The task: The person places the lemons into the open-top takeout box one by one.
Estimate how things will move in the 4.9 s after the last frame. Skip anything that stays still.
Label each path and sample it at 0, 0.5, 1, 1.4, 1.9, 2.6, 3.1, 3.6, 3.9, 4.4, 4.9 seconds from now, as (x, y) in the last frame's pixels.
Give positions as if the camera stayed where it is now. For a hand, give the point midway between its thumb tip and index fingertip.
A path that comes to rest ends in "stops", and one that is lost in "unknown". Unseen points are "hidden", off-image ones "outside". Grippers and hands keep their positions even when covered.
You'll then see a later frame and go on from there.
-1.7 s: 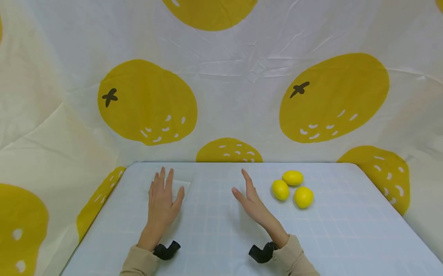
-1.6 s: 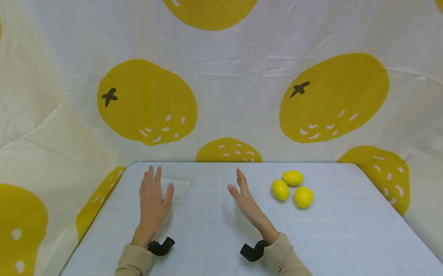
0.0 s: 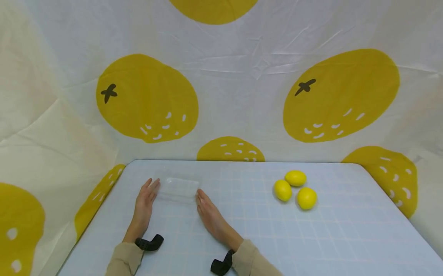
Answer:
clear plastic takeout box: (179, 186) (193, 189) (214, 192) (231, 193) (240, 195) (246, 195) stops
yellow lemon: (283, 191) (283, 191) (283, 191) (283, 191) (283, 191) (283, 191) (283, 191) (283, 191) (283, 191) (279, 191) (273, 192)
left hand: (146, 185) (163, 186) (189, 182) (207, 175) (223, 177) (228, 188) (227, 194) (229, 197) stops
right hand: (198, 197) (214, 203) (235, 214) (246, 222) (245, 226) (246, 224) (242, 232) (280, 181) (280, 184) (277, 189) (272, 196)

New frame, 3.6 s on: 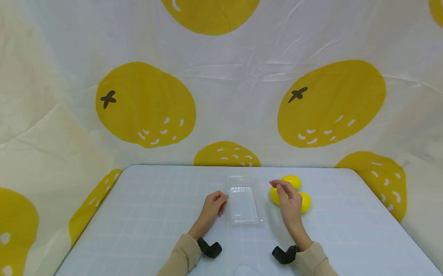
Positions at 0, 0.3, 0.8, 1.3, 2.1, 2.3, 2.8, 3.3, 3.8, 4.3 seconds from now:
yellow lemon: (277, 195) (277, 195) (274, 194) (269, 195) (268, 197) (268, 198) (268, 199) (271, 203) stops
right hand: (275, 185) (276, 187) (273, 193) (268, 199) stops

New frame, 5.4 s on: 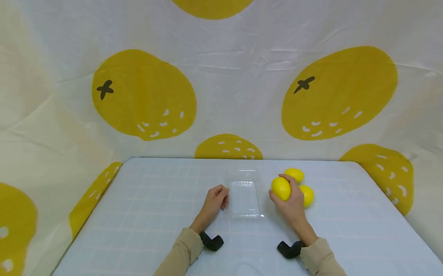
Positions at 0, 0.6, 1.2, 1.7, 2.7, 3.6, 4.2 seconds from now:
yellow lemon: (280, 189) (246, 179) (236, 185) (237, 184) (244, 191) stops
right hand: (275, 185) (242, 179) (236, 190) (238, 184) (258, 181) (303, 188) (299, 195)

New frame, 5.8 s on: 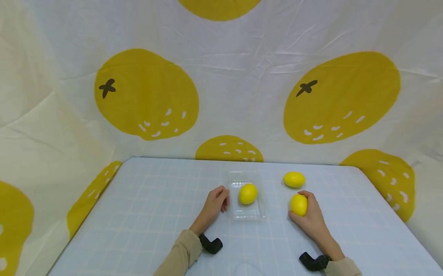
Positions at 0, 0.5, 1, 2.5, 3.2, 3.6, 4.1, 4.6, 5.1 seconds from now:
yellow lemon: (299, 205) (281, 189) (256, 191) (251, 199) (251, 202) stops
right hand: (297, 204) (278, 188) (253, 191) (245, 196) (249, 191) (273, 180) (298, 176) (296, 183) (293, 181)

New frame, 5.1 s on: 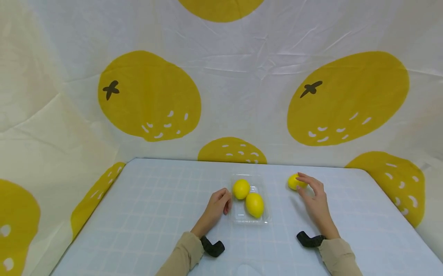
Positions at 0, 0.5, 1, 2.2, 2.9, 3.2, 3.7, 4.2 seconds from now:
yellow lemon: (297, 182) (297, 182) (297, 187) (257, 192) (243, 207) stops
right hand: (297, 184) (293, 181) (292, 184) (251, 192) (233, 211) stops

